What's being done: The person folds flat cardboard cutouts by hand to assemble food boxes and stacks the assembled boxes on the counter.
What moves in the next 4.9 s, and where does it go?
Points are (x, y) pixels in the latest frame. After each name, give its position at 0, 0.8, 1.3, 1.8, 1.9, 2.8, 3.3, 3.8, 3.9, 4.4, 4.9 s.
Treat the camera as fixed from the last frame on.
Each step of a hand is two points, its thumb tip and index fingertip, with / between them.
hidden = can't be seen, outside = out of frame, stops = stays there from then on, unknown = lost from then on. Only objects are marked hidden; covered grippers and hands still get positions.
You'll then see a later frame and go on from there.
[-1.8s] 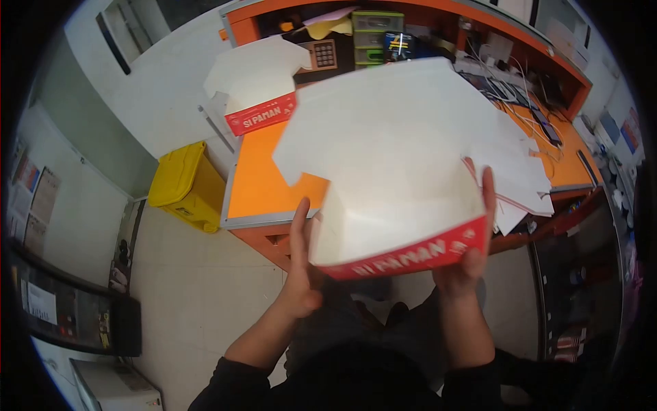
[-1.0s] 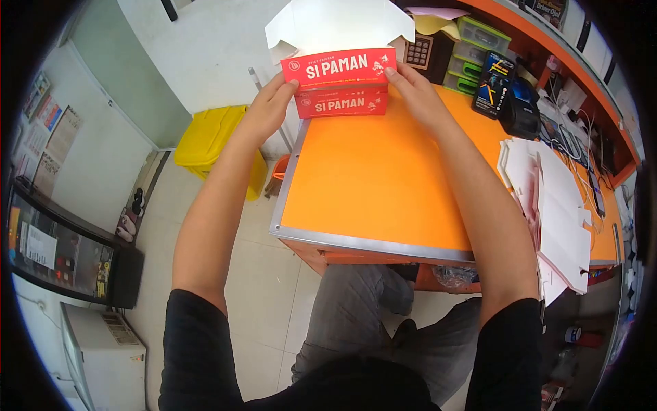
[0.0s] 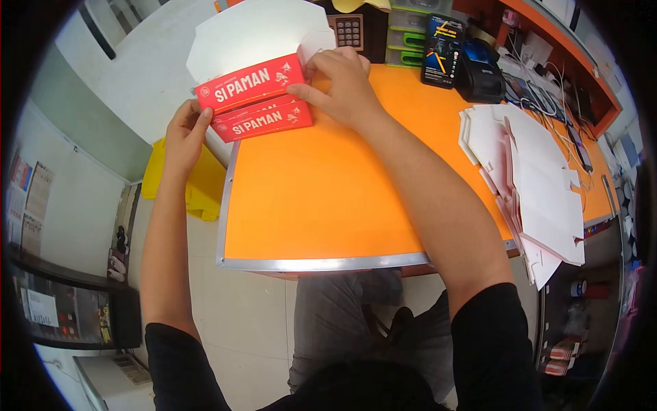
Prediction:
red and white food box: (253, 69) (254, 73) (252, 73) (248, 79) (248, 79) (249, 79) (262, 78) (260, 76) (258, 78) stops
left hand: (209, 107)/(210, 111) (207, 109)/(206, 117) (207, 109)/(205, 116) (211, 113)/(200, 122) (211, 114)/(201, 122) (213, 116)/(204, 97) (238, 127)/(222, 87) (232, 121)/(220, 83) (228, 115)/(219, 83) (212, 101)/(213, 79) (215, 104)/(216, 102)
right hand: (291, 94)/(312, 80) (284, 103)/(304, 85) (282, 104)/(305, 86) (294, 102)/(310, 92) (296, 103)/(312, 93) (302, 100)/(310, 88) (308, 107)/(297, 58) (310, 107)/(316, 71) (311, 110)/(319, 82) (297, 109)/(309, 95) (302, 97)/(292, 72)

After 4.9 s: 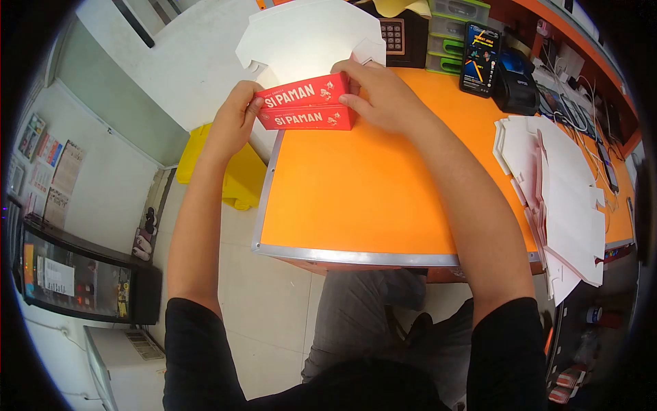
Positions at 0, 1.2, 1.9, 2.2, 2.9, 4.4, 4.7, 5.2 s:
red and white food box: (302, 77) (306, 74) (312, 71) (311, 72) (314, 78) (273, 105) (234, 113) (242, 113)
stack of nested red food boxes: (306, 117) (318, 112) (318, 112) (318, 112) (318, 112) (322, 110) (298, 120) (304, 120)
left hand: (260, 96)/(261, 95) (266, 92)/(264, 87) (270, 101)/(264, 100) (270, 102)/(264, 96) (268, 94)/(271, 90) (295, 153)/(293, 127) (281, 123)/(283, 84) (275, 128)/(291, 96)
right hand: (345, 97)/(337, 72) (350, 95)/(338, 53) (364, 89)/(374, 84) (367, 87)/(376, 84) (361, 80)/(361, 67) (310, 125)/(336, 30) (299, 162)/(307, 33) (298, 160)/(315, 28)

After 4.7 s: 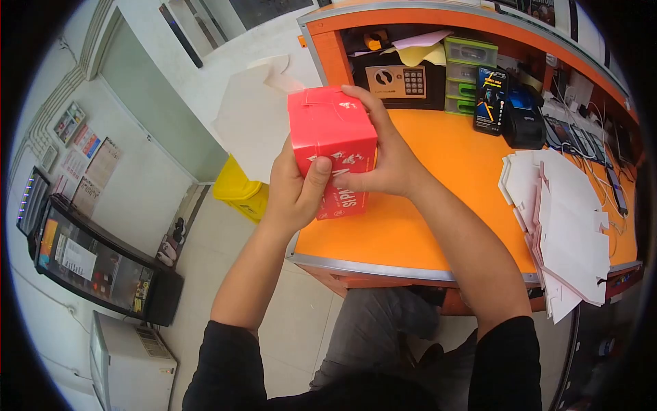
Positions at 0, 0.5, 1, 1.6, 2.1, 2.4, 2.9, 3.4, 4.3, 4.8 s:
red and white food box: (293, 144) (298, 145) (301, 150) (299, 147) (300, 149) (307, 158) (305, 161) (311, 153) (311, 142) (331, 101)
stack of nested red food boxes: (337, 154) (341, 155) (344, 161) (341, 160) (342, 161) (347, 171) (347, 175) (349, 163) (350, 152) (372, 107)
left hand: (326, 155)/(328, 127) (322, 158)/(333, 136) (316, 148)/(333, 135) (310, 140)/(326, 133) (306, 131)/(324, 122) (306, 130)/(328, 119) (308, 127)/(329, 119) (317, 120)/(332, 116) (316, 107)/(330, 103) (350, 140)/(354, 142)
right hand: (335, 185)/(345, 89) (335, 183)/(351, 87) (338, 180)/(349, 91) (340, 166)/(352, 93) (349, 157)/(354, 91) (349, 154)/(353, 96) (352, 151)/(349, 101) (356, 147)/(361, 94) (357, 143)/(379, 85) (377, 127)/(391, 87)

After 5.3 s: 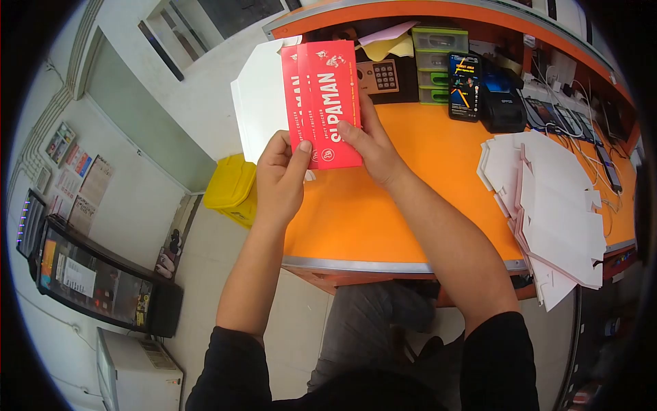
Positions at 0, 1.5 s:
red and white food box: (288, 103) (316, 133)
stack of nested red food boxes: (330, 105) (329, 154)
left hand: (306, 140)/(311, 139) (287, 166)/(287, 160)
right hand: (338, 124)/(351, 84) (364, 123)/(380, 101)

